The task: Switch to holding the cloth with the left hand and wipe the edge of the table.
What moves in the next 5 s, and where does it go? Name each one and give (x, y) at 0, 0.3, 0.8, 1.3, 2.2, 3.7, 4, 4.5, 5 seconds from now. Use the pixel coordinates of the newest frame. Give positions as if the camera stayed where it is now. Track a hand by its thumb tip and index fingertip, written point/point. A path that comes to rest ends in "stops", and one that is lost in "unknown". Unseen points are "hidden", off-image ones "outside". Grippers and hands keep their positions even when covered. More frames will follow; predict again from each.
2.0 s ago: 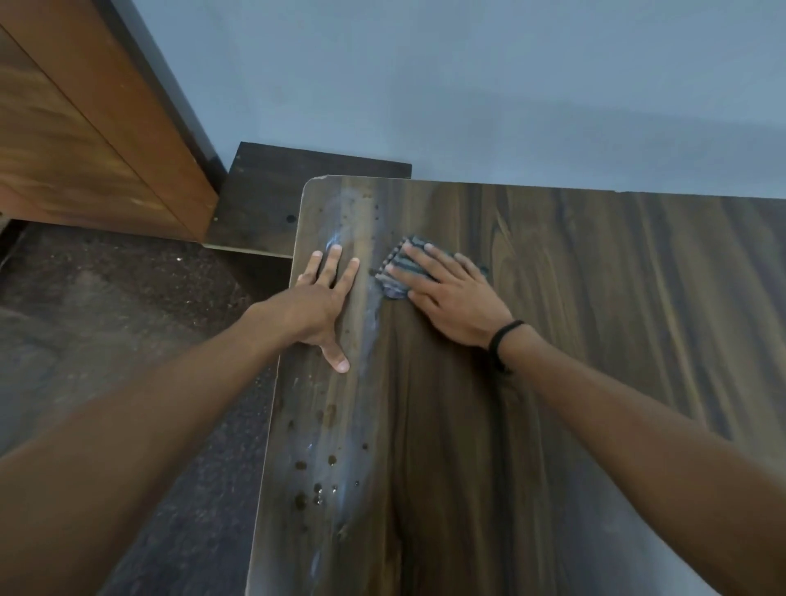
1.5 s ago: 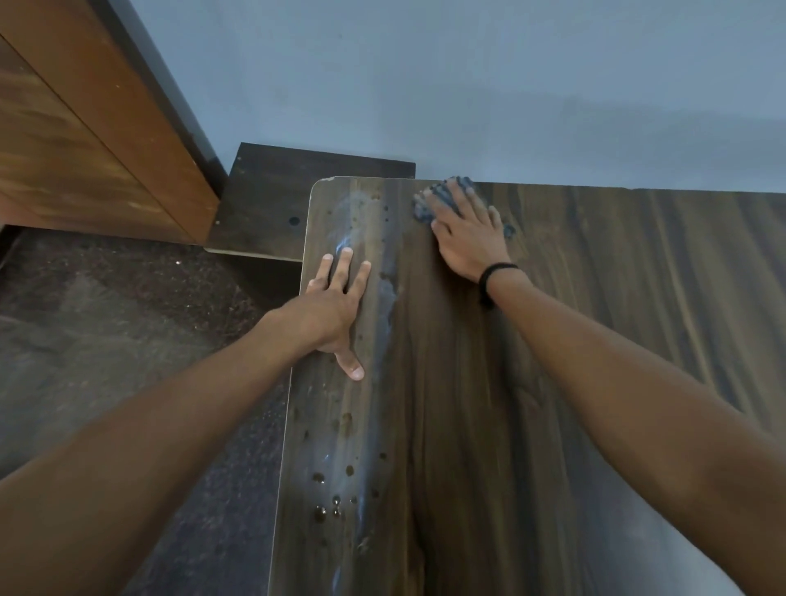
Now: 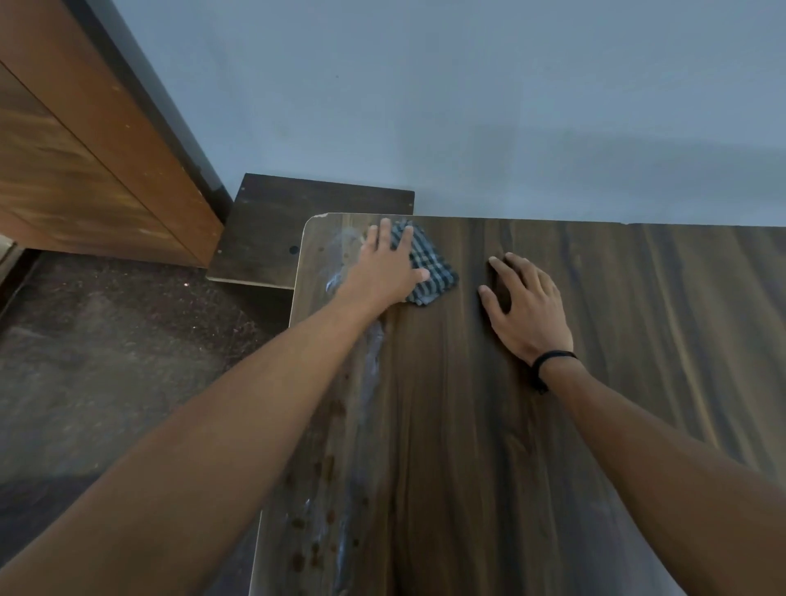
blue checkered cloth: (415, 263) (377, 260) (385, 257) (378, 239) (345, 231) (404, 249) (372, 248) (354, 254) (344, 231)
left hand: (427, 269)/(406, 223) (391, 277)/(372, 227) (396, 278)/(398, 235) (393, 254)/(387, 216) (364, 238)/(348, 205) (416, 267)/(414, 239) (392, 263)/(382, 231) (375, 262)/(360, 231) (366, 238)/(351, 206)
right hand: (485, 289)/(495, 262) (476, 296)/(481, 264) (464, 323)/(478, 262) (465, 322)/(478, 262) (465, 320)/(479, 260) (466, 321)/(478, 262) (465, 323)/(478, 263) (444, 349)/(472, 275) (445, 347)/(472, 273)

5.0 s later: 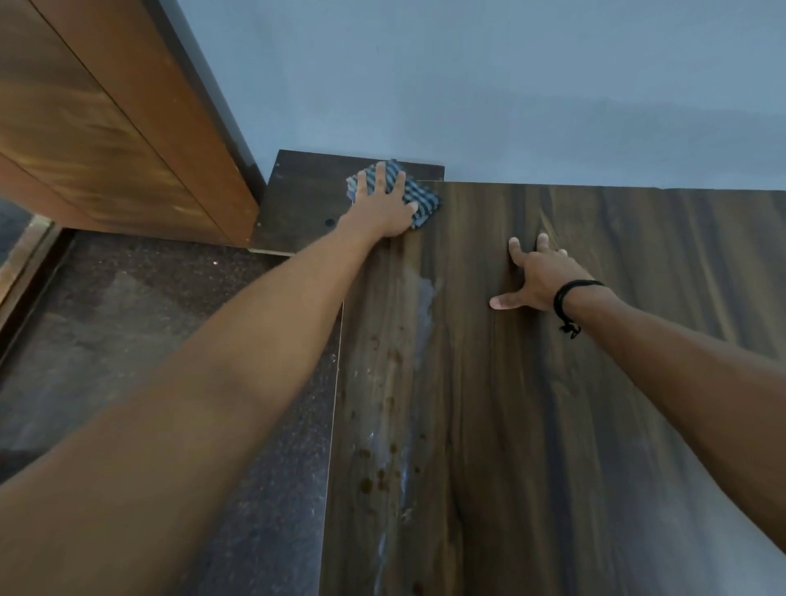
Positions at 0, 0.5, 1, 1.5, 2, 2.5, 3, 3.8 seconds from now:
blue checkered cloth: (392, 197) (410, 227) (422, 268) (403, 245) (435, 311) (405, 291) (385, 268) (401, 292)
left hand: (414, 202)/(398, 173) (431, 239)/(423, 206) (431, 286)/(434, 253) (420, 256)/(415, 228) (435, 333)/(445, 310) (414, 307)/(420, 272) (410, 288)/(396, 249) (426, 310)/(418, 277)
right hand: (490, 304)/(514, 236) (488, 304)/(515, 236) (488, 306)/(515, 238) (489, 303)/(515, 237) (490, 318)/(510, 243) (488, 333)/(501, 267) (487, 345)/(497, 275) (487, 345)/(497, 275)

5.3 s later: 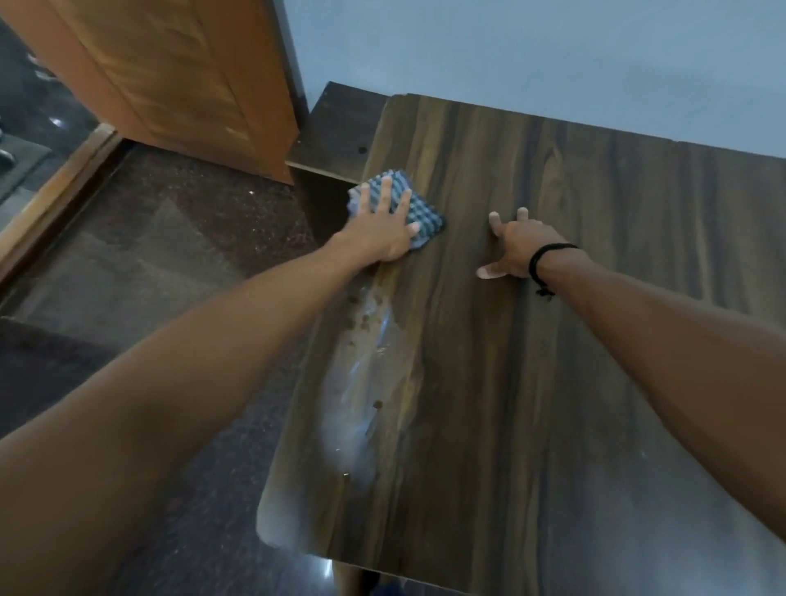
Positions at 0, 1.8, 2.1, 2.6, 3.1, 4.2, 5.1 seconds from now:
blue checkered cloth: (394, 210) (390, 249) (386, 229) (384, 297) (370, 337) (360, 409) (361, 374)
left hand: (408, 222)/(400, 199) (393, 258)/(404, 248) (396, 245)/(406, 213) (383, 327)/(408, 299) (369, 361)/(396, 323) (347, 415)/(394, 379) (353, 393)/(391, 360)
right hand: (472, 276)/(492, 210) (482, 304)/(500, 256) (469, 312)/(498, 255) (470, 318)/(501, 267) (469, 316)/(501, 269) (458, 406)/(489, 325) (458, 413)/(511, 361)

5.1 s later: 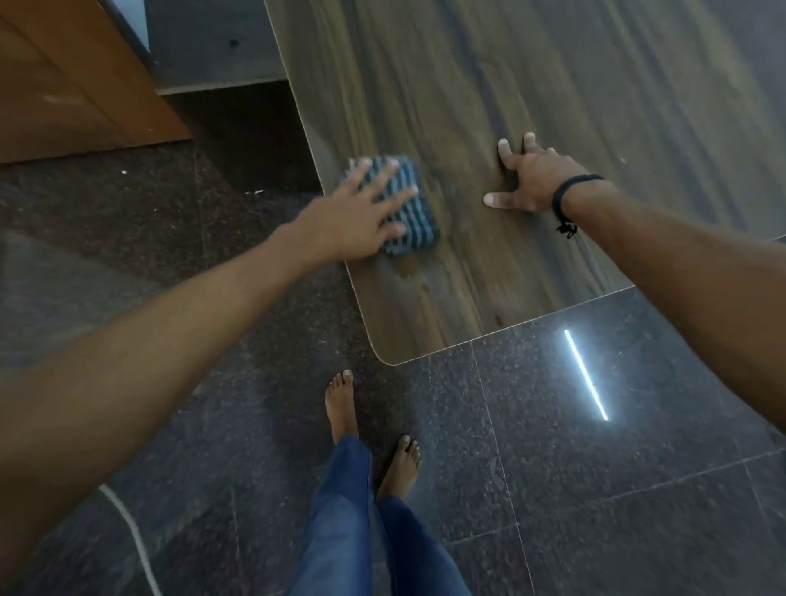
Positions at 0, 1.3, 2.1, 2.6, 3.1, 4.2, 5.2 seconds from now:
blue checkered cloth: (392, 205) (377, 256) (420, 260) (443, 249) (495, 283) (530, 240) (480, 174)
left hand: (398, 217)/(409, 184) (393, 274)/(389, 235) (446, 281)/(440, 242) (467, 269)/(461, 223) (514, 309)/(516, 263) (549, 260)/(554, 220) (497, 190)/(497, 152)
right hand: (481, 202)/(501, 141) (482, 205)/(501, 146) (493, 221)/(500, 155) (519, 267)/(511, 190) (544, 266)/(528, 205) (597, 263)/(590, 201) (565, 212)/(583, 201)

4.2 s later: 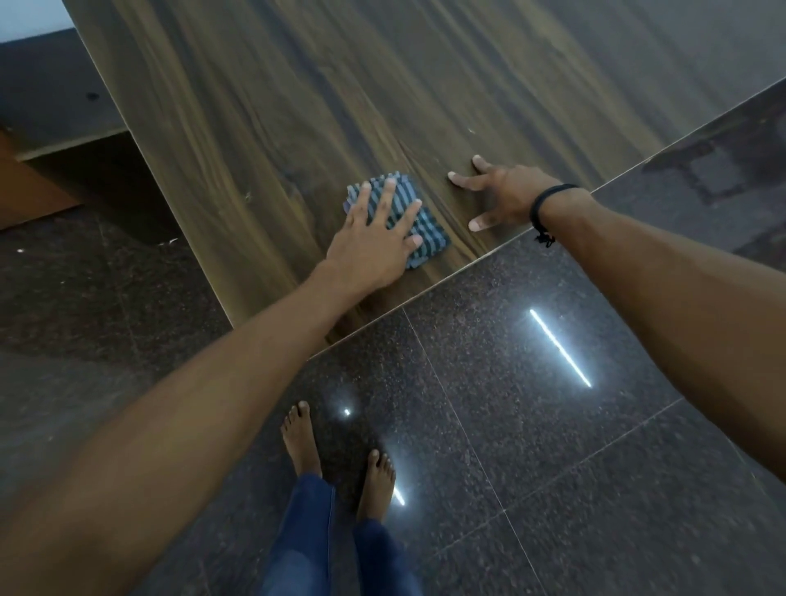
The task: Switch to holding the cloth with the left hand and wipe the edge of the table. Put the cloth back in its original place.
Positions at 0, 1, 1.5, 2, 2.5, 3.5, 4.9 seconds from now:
blue checkered cloth: (395, 221) (338, 169) (340, 154) (390, 5) outside outside outside
left hand: (417, 236)/(414, 197) (356, 180)/(350, 145) (313, 148)/(311, 102) (351, 5)/outside outside outside outside
right hand: (468, 230)/(447, 173) (420, 187)/(439, 174) (366, 165)/(370, 144) outside outside outside outside

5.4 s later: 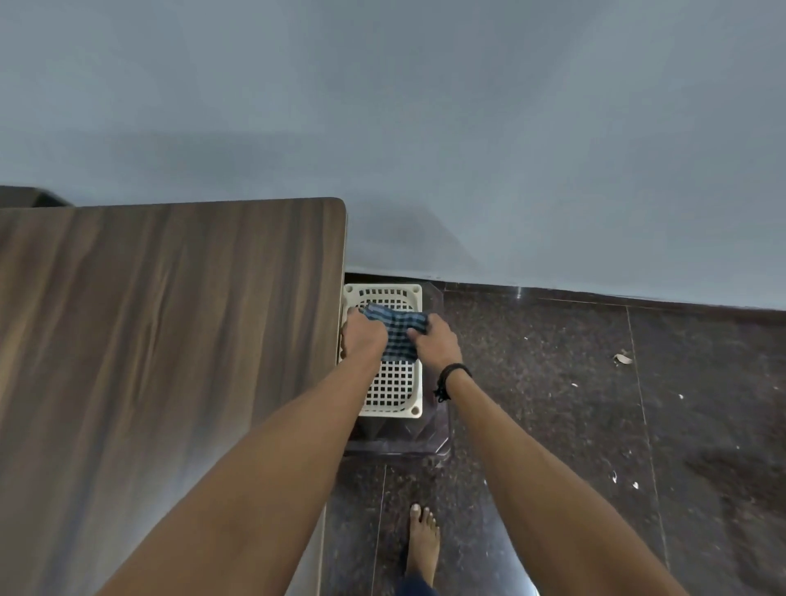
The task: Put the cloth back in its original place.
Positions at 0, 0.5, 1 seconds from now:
blue checkered cloth: (395, 333) (384, 317) (383, 314)
left hand: (367, 324)/(365, 314) (356, 306)/(357, 306) (369, 311)/(356, 304)
right hand: (411, 329)/(416, 327) (402, 315)/(406, 298) (406, 311)/(410, 293)

